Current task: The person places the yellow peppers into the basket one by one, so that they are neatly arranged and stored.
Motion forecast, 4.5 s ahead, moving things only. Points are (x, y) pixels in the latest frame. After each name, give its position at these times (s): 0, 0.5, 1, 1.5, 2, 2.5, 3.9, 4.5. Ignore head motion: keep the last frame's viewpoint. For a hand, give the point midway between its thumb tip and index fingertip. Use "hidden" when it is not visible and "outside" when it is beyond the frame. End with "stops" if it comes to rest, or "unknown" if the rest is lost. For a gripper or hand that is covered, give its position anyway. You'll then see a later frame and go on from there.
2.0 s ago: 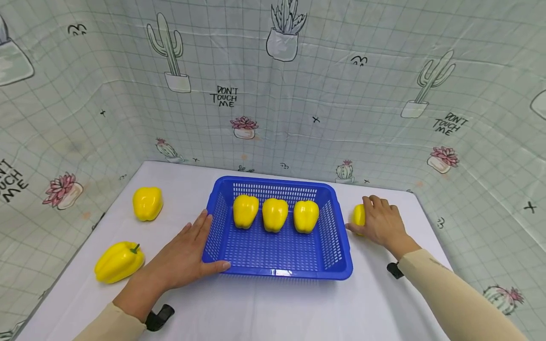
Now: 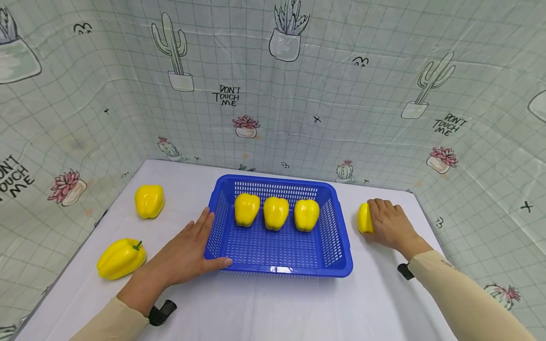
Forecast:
yellow bell pepper: (367, 218) (362, 211) (352, 205) (350, 198) (319, 198) (272, 213) (236, 239) (234, 239)
right hand: (367, 218) (364, 212) (354, 205) (353, 199) (322, 199) (277, 213) (241, 241) (239, 240)

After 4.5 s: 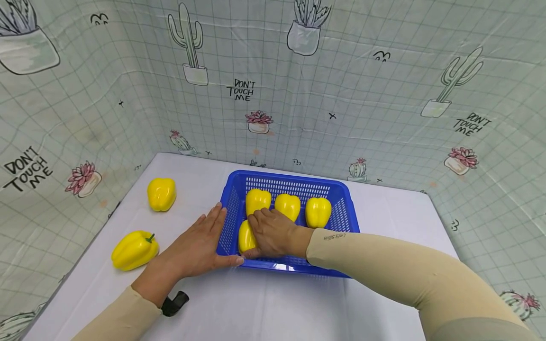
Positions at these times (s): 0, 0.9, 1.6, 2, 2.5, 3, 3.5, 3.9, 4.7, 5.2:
yellow bell pepper: (248, 237) (250, 241) (251, 240) (251, 240) (263, 235) stops
right hand: (250, 237) (252, 236) (256, 239) (255, 237) (283, 211) (334, 215) (346, 235) stops

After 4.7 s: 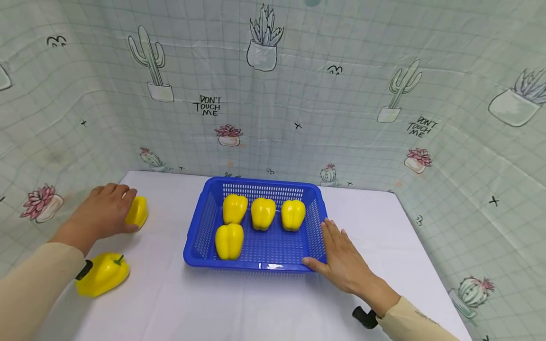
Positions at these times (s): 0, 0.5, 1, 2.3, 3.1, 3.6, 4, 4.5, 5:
yellow bell pepper: (136, 212) (138, 213) (138, 213) (150, 188) (201, 184) (241, 206) (263, 225) (265, 240) (265, 244)
left hand: (141, 210) (139, 213) (139, 215) (151, 189) (201, 184) (242, 207) (265, 225) (267, 238) (269, 242)

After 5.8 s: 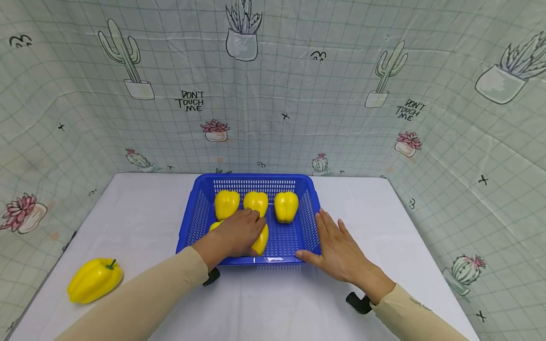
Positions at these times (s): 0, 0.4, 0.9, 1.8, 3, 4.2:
left hand: (264, 238) (265, 235) (263, 235) (259, 236) (262, 233) (149, 220)

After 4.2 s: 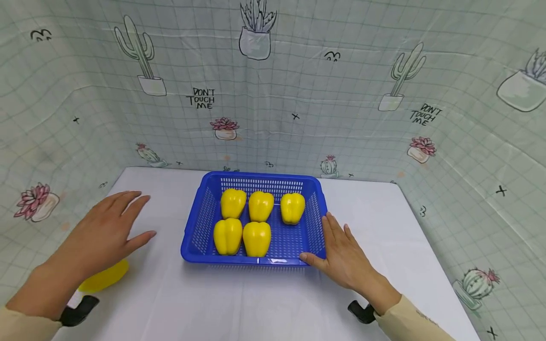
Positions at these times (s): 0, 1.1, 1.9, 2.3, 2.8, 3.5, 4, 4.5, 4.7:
yellow bell pepper with green stem: (106, 276) (125, 258) (140, 251) (145, 243) (174, 206) (229, 196) (266, 206) (283, 215) (289, 218)
left hand: (157, 216) (128, 250) (145, 251) (146, 241) (174, 208) (229, 198) (267, 207) (285, 214) (290, 218)

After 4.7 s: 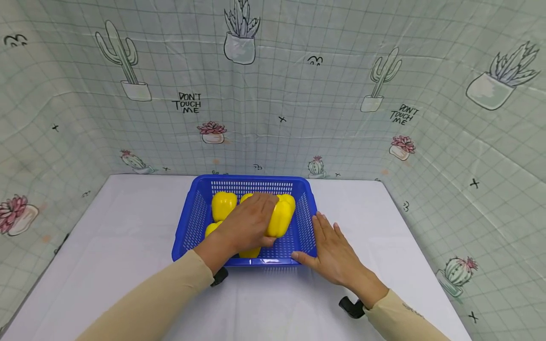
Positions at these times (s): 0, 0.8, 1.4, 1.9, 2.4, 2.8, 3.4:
yellow bell pepper with green stem: (279, 218) (290, 234) (292, 238) (293, 239) (293, 239) (292, 239) (287, 241)
left hand: (280, 219) (295, 231) (298, 235) (299, 237) (302, 236) (301, 236) (287, 227)

